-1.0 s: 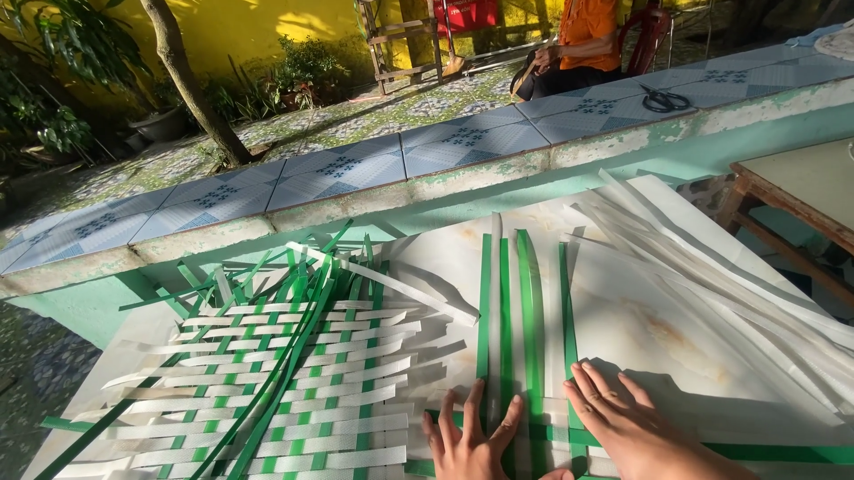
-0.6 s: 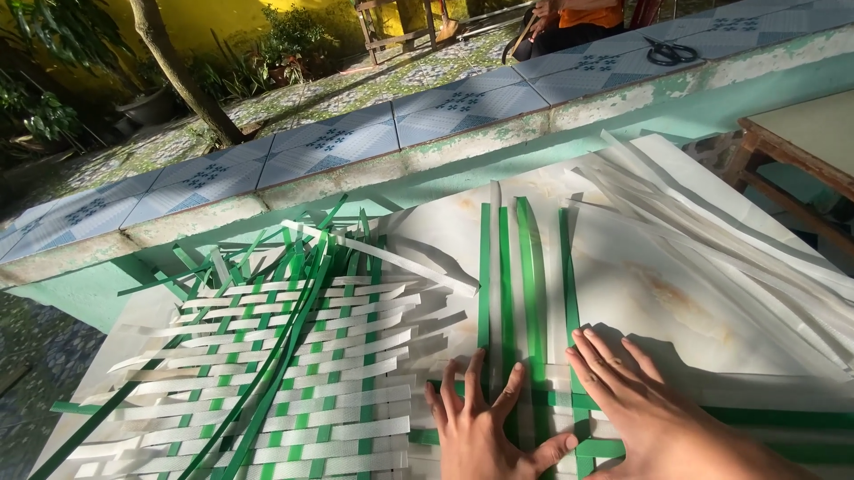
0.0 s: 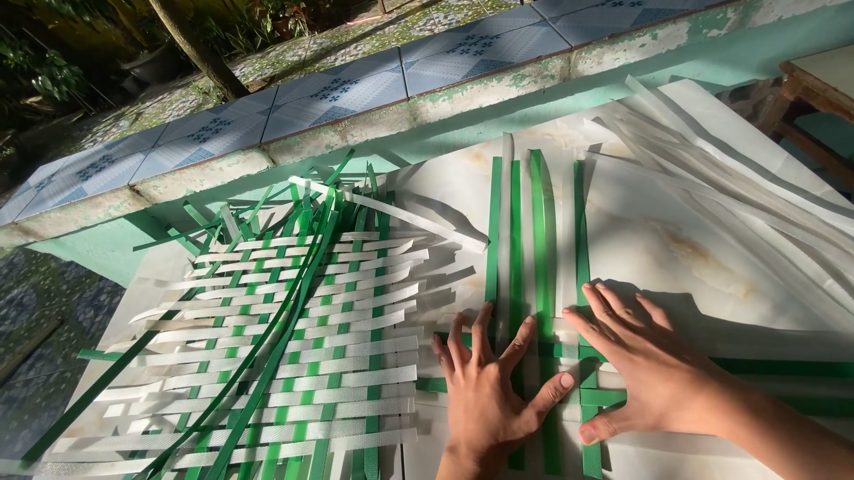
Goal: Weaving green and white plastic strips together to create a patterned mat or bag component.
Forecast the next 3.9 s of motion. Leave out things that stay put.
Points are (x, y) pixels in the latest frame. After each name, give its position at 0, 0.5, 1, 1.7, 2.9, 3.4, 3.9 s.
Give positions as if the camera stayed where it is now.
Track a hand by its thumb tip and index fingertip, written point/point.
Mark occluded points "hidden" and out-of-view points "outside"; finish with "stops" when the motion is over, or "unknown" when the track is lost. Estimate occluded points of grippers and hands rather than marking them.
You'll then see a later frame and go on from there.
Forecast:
dark green plastic strip: (584, 296) (598, 297) (586, 295) (569, 293) (554, 323) (540, 322) (529, 306)
small loose weave of green and white strips: (542, 333) (542, 333) (542, 333) (542, 333) (526, 361) (514, 350) (510, 338)
left hand: (571, 380)/(534, 315) (555, 373)/(532, 315) (567, 385)/(531, 317) (570, 387)/(530, 316) (541, 427)/(462, 346) (545, 440)/(485, 368) (548, 425)/(495, 364)
right hand: (579, 439)/(563, 310) (569, 442)/(554, 313) (580, 451)/(573, 290) (581, 467)/(562, 296) (541, 452)/(544, 335) (574, 439)/(572, 330) (565, 421)/(563, 334)

